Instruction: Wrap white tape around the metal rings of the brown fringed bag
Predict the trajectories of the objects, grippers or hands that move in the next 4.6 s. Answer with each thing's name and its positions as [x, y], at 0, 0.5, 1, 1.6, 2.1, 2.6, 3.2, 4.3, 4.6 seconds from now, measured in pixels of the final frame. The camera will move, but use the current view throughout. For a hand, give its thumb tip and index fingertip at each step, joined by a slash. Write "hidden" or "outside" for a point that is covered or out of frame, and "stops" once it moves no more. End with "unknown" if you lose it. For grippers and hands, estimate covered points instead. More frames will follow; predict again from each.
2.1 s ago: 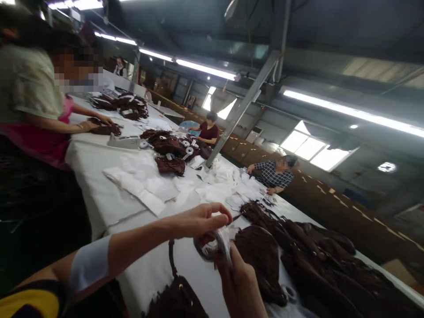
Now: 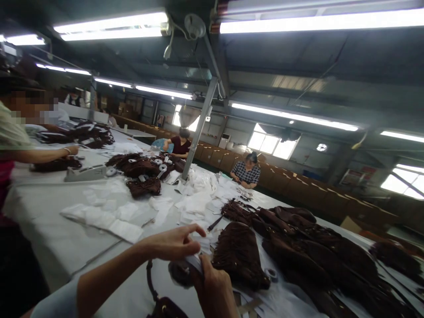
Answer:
coiled strap wrapped in white: [183, 269] [200, 260] [193, 270] [199, 258] [203, 268] [201, 289] outside outside outside
left hand: [204, 252]/[207, 242] [202, 226]/[200, 230] [209, 268]/[214, 258] [199, 224]/[198, 228] [217, 244]/[211, 245] [226, 287]/[221, 282] [229, 313]/[225, 310] outside [205, 314]/outside
right hand: [196, 263]/[197, 263] [204, 260]/[201, 254] [201, 267]/[197, 263] [202, 258]/[199, 261] [203, 264]/[203, 268] [208, 291]/[209, 298] outside outside outside

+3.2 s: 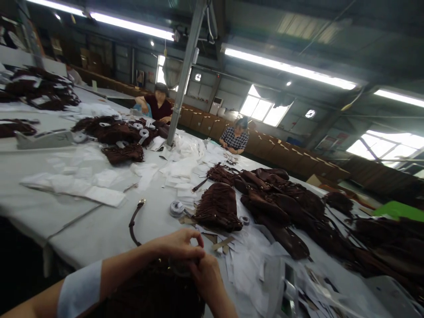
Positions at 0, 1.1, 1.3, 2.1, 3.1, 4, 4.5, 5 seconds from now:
coiled strap wrapped in white: [183, 261] [182, 282] [181, 273] [180, 252] [177, 248] [178, 255] [189, 263] [190, 267]
tan and white paper strip: hidden hidden hidden hidden [235, 225] [191, 277] [183, 252] [183, 256]
left hand: [203, 254]/[201, 251] [185, 262]/[183, 274] [182, 256]/[182, 267] [175, 237]/[174, 246] [177, 232]/[173, 245] [178, 241]/[174, 252] [185, 251]/[184, 244] [186, 264]/[182, 271]
right hand: [187, 259]/[188, 263] [187, 278]/[191, 279] [185, 270]/[190, 273] [189, 250]/[189, 241] [237, 233]/[236, 232] [193, 275]/[188, 291] [183, 261]/[179, 262] [183, 267]/[177, 276]

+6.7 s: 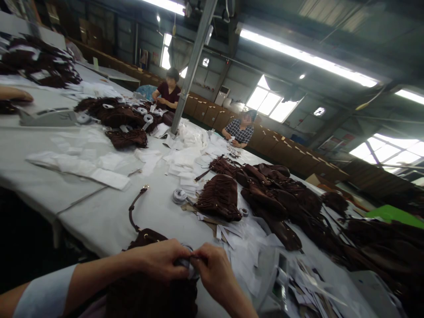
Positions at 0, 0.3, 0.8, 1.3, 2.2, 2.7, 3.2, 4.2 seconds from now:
coiled strap wrapped in white: [187, 262] [179, 259] [178, 267] [177, 257] [187, 256] [187, 255] [190, 256] [187, 263]
tan and white paper strip: [190, 256] [187, 256] [182, 255] [176, 255] [179, 254] [178, 254] [182, 255] [184, 267]
left hand: [185, 272]/[187, 276] [179, 264]/[178, 267] [175, 276]/[178, 278] [181, 257]/[176, 263] [181, 252]/[174, 261] [180, 252]/[175, 261] [184, 255]/[179, 261] [184, 268]/[182, 272]
right hand: [197, 258]/[190, 262] [191, 255]/[186, 261] [189, 263]/[186, 271] [189, 258]/[179, 261] unknown

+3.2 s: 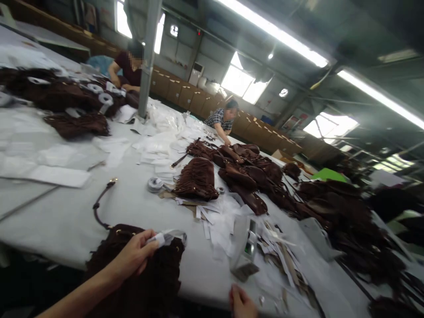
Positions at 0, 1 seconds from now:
tan and white paper strip: [160, 239] [162, 250]
left hand: [161, 239]/[158, 245] [161, 251]/[161, 255]
right hand: [233, 273]/[230, 283] [164, 250]/[160, 264]

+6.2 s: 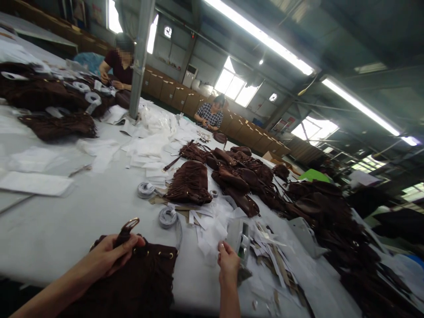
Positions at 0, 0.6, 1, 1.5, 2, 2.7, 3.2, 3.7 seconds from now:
brown fringed bag with buckle strap: [129, 279] [112, 289] [114, 291] [111, 293] [111, 291] [113, 287] stops
small white tissue paper piece: [215, 243] [162, 237] [165, 238] [164, 241] [167, 242] [160, 241] [156, 241] [159, 243]
left hand: [140, 236]/[142, 246] [153, 243]/[142, 252] [152, 249]/[147, 255] [151, 244]/[144, 257] [143, 237]/[143, 243] [147, 245]/[144, 250] [150, 243]/[147, 245] [148, 245]/[147, 246]
right hand: [221, 239]/[218, 242] [158, 246]/[158, 247] [157, 248]/[151, 250] [153, 250]/[148, 254] [167, 242]/[163, 243] [163, 237]/[158, 239] [159, 240]/[150, 240] [156, 242]/[150, 241]

